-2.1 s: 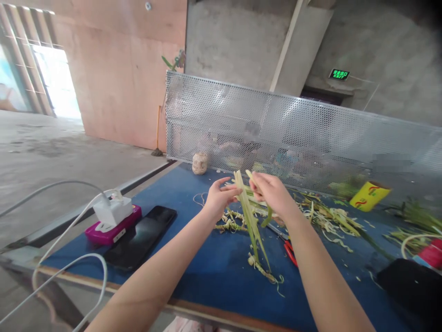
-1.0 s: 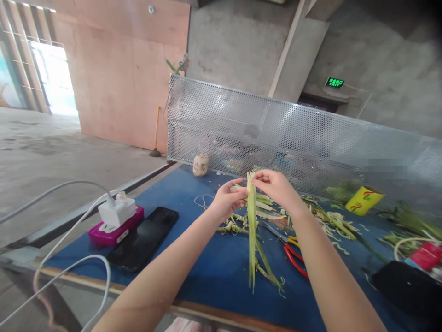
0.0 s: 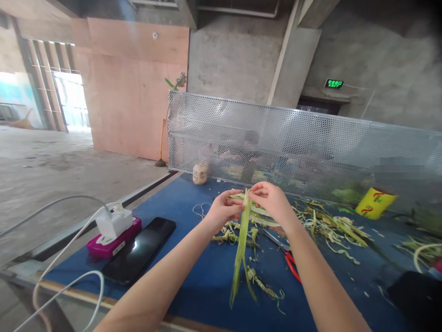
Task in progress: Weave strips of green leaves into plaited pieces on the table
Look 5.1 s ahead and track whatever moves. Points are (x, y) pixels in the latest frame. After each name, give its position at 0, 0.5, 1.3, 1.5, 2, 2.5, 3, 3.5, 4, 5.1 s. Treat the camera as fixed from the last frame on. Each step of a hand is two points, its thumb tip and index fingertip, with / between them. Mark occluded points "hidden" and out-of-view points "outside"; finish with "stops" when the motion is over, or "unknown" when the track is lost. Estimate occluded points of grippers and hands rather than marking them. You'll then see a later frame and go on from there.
bunch of green leaf strips: (242, 243) (252, 239) (248, 235) (248, 233) (249, 232) (246, 230) (248, 234) (249, 219) (277, 211) (252, 258)
left hand: (249, 208)/(243, 194) (250, 208)/(244, 194) (252, 209)/(247, 196) (251, 206)/(246, 195) (248, 204)/(244, 193) (246, 201)/(242, 192) (249, 201)/(244, 191) (258, 210)/(260, 202) (227, 187)/(228, 174) (194, 207)/(192, 192)
right hand: (248, 195)/(252, 193) (250, 194)/(254, 193) (257, 192)/(260, 193) (257, 191)/(262, 192) (255, 186)/(255, 175) (252, 188)/(256, 180) (251, 188)/(258, 182) (254, 184)/(253, 178) (274, 173)/(266, 174) (239, 245)/(227, 248)

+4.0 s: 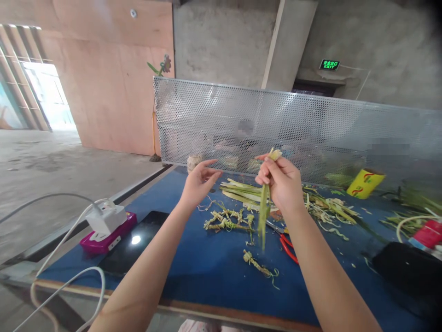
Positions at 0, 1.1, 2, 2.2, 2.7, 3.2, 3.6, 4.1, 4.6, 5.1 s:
bunch of green leaf strips: (265, 196) (244, 243) (235, 245) stops
scissors with red and yellow handles: (285, 241) (285, 241) (293, 243) (293, 241) (292, 214) (251, 219) (231, 218) (224, 217) (218, 213) (217, 214)
thin white string: (206, 205) (206, 205) (202, 195) (203, 196) (204, 198) (205, 199) (203, 195) stops
left hand: (219, 176)/(220, 163) (189, 198)/(187, 184) (198, 182)/(192, 169) (201, 183)/(196, 169) (205, 185)/(205, 168) (205, 181)/(204, 166) (202, 177)/(198, 163) stops
right hand: (266, 159)/(258, 161) (234, 231)/(224, 235) (311, 254)/(302, 241) (310, 249)/(300, 239) (314, 211)/(306, 209) (247, 213)/(261, 205) (225, 214)/(244, 207) (220, 214)/(237, 212) (219, 211)/(231, 219) (218, 211)/(231, 219)

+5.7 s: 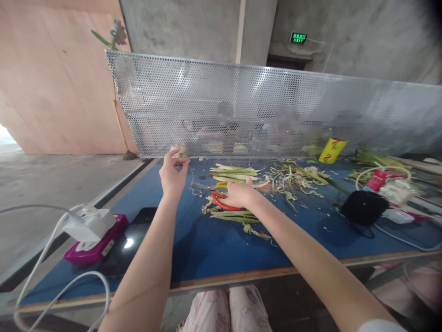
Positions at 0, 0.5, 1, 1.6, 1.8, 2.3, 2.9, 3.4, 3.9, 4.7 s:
scissors with red and yellow handles: (220, 194) (218, 193) (223, 192) (228, 185) (228, 184) (227, 184) (226, 184) (230, 191) (264, 190) (279, 198)
left hand: (186, 163)/(181, 152) (187, 162)/(180, 152) (188, 161)/(180, 151) (197, 167)/(190, 156) (198, 168)/(191, 157) (200, 169)/(191, 155) (201, 168)/(192, 154) (196, 172)/(191, 158) unknown
right hand: (215, 197)/(228, 193) (212, 195)/(228, 203) (216, 191)/(231, 199) (221, 187)/(238, 192) (220, 185)/(237, 191) (221, 185)/(237, 189) (219, 185)/(236, 194) (224, 190)/(241, 198) (257, 190)/(270, 197) (268, 197)/(274, 193)

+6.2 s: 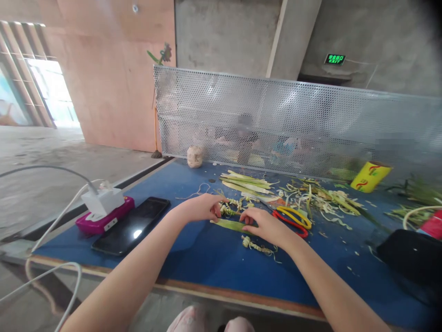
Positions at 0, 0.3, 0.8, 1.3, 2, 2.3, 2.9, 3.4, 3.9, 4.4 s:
bunch of green leaf strips: (237, 226) (239, 229) (241, 223) (253, 198) (285, 189) (285, 190) (283, 192) (286, 186) (282, 185) (271, 190)
left hand: (215, 221)/(230, 204) (216, 220)/(233, 205) (219, 218)/(232, 203) (211, 184)/(210, 164) (199, 203)/(201, 188) (197, 207)/(202, 187) (197, 200)/(198, 175) (226, 191)/(226, 170) (268, 199)/(251, 174) (262, 202)/(249, 176)
right hand: (243, 228)/(241, 225) (241, 232)/(242, 228) (246, 223)/(245, 225) (255, 203)/(248, 201) (281, 185)/(277, 182) (281, 186)/(279, 182) (278, 188)/(276, 184) (288, 183)/(290, 179) (281, 183)/(283, 181) (261, 195)/(262, 189)

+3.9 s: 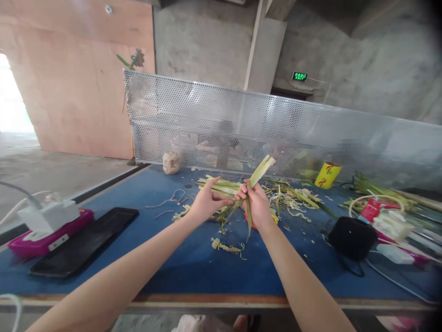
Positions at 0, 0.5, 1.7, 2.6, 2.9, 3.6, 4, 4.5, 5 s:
bunch of green leaf strips: (250, 187) (238, 193) (245, 193) (224, 182) (225, 186) (229, 191) (226, 195) (231, 193) (229, 192)
left hand: (234, 201)/(221, 178) (229, 205)/(219, 180) (235, 214)/(220, 186) (226, 195)/(206, 181) (227, 197)/(201, 178) (229, 205)/(203, 183) (232, 208)/(208, 181) (230, 206)/(211, 185) (226, 204)/(205, 185)
right hand: (245, 186)/(247, 183) (228, 198)/(230, 192) (238, 188)/(241, 189) (230, 196)/(232, 196) (228, 199)/(230, 196) (229, 202)/(231, 203) (227, 202)/(232, 203) (232, 196)/(238, 197) (228, 199)/(229, 198)

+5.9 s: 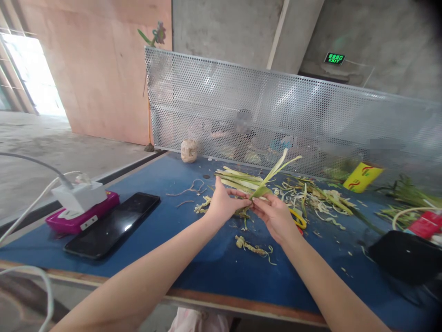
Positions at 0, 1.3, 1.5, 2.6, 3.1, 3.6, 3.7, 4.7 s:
bunch of green leaf strips: (261, 188) (263, 190) (263, 190) (264, 196) (268, 198) (268, 199) (268, 201) (266, 203)
left hand: (254, 202)/(217, 178) (251, 195)/(224, 171) (251, 195)/(226, 169) (256, 198)/(237, 174) (257, 201)/(239, 175) (258, 202)/(241, 177) (257, 202)/(240, 180) (255, 202)/(244, 186)
right hand: (253, 198)/(253, 194) (248, 204)/(249, 203) (249, 203)/(249, 205) (260, 193)/(258, 197) (259, 195)/(256, 196) (258, 198)/(255, 189) (257, 199)/(254, 192) (260, 201)/(253, 189)

